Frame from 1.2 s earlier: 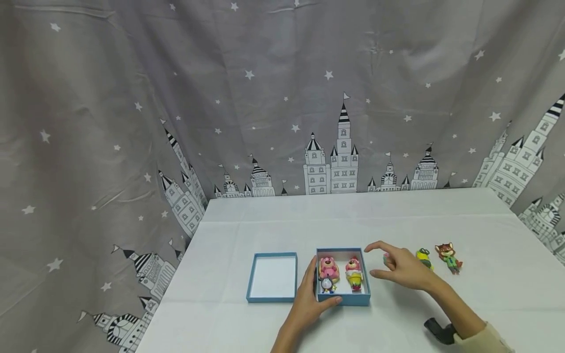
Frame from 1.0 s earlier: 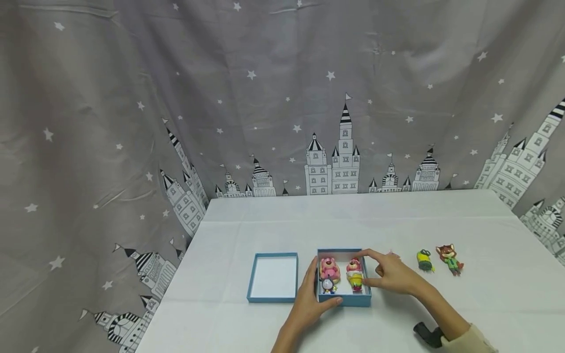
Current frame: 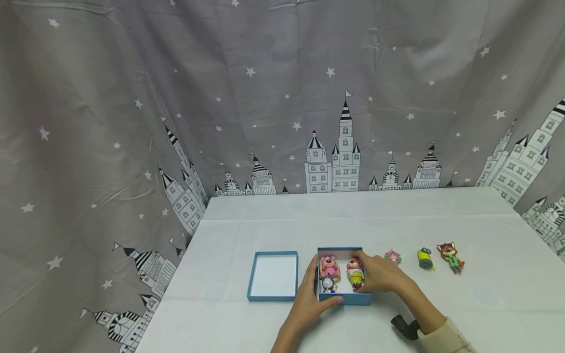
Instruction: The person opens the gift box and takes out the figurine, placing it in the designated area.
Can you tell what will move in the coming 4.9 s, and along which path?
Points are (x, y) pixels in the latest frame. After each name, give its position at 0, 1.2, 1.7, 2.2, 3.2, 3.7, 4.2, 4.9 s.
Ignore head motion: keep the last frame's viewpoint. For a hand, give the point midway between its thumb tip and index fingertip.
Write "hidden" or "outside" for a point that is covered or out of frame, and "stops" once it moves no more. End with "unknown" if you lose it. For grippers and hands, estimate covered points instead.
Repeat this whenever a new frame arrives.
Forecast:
pink bear figurine in yellow outfit: (355, 275) (356, 275) (354, 274) (354, 270) (377, 259) (404, 280) (403, 290) (404, 292)
right hand: (343, 274) (342, 275) (341, 274) (341, 270) (363, 259) (389, 278) (388, 287) (390, 289)

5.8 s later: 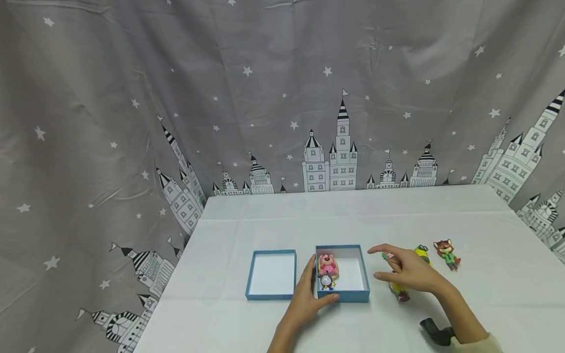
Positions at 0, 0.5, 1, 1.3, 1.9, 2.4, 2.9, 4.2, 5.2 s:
small blue and white cartoon figurine: (327, 282) (327, 282) (326, 282) (327, 282) (327, 282) (327, 281) (329, 276) (433, 280) (432, 286)
right hand: (360, 263) (322, 273) (317, 278) (317, 279) (317, 280) (317, 280) (319, 275) (422, 277) (419, 282)

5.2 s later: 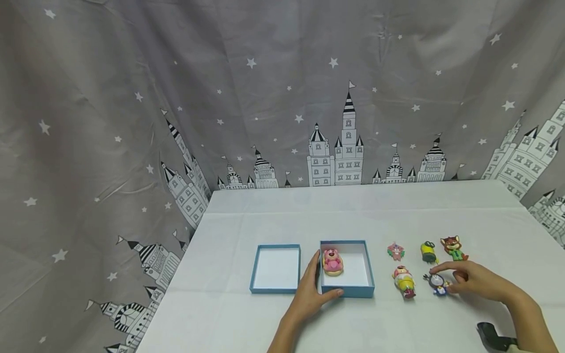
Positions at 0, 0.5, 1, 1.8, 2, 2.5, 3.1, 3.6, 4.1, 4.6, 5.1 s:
pink bear figurine on a doughnut: (332, 262) (332, 262) (332, 262) (332, 262) (332, 262) (333, 264) (333, 265) (335, 260) (367, 244) (447, 251) (475, 280)
right hand: (425, 280) (427, 275) (389, 253) (320, 256) (319, 259) (320, 261) (321, 262) (323, 259) (355, 244) (432, 250) (465, 277)

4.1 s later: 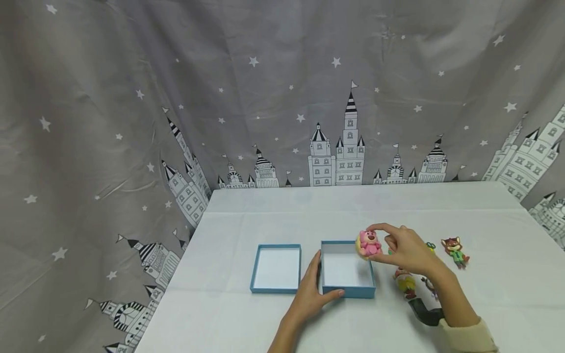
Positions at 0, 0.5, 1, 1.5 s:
pink bear figurine on a doughnut: (369, 244) (449, 252) (477, 281) (475, 286)
right hand: (357, 244) (433, 251) (466, 278) (462, 283)

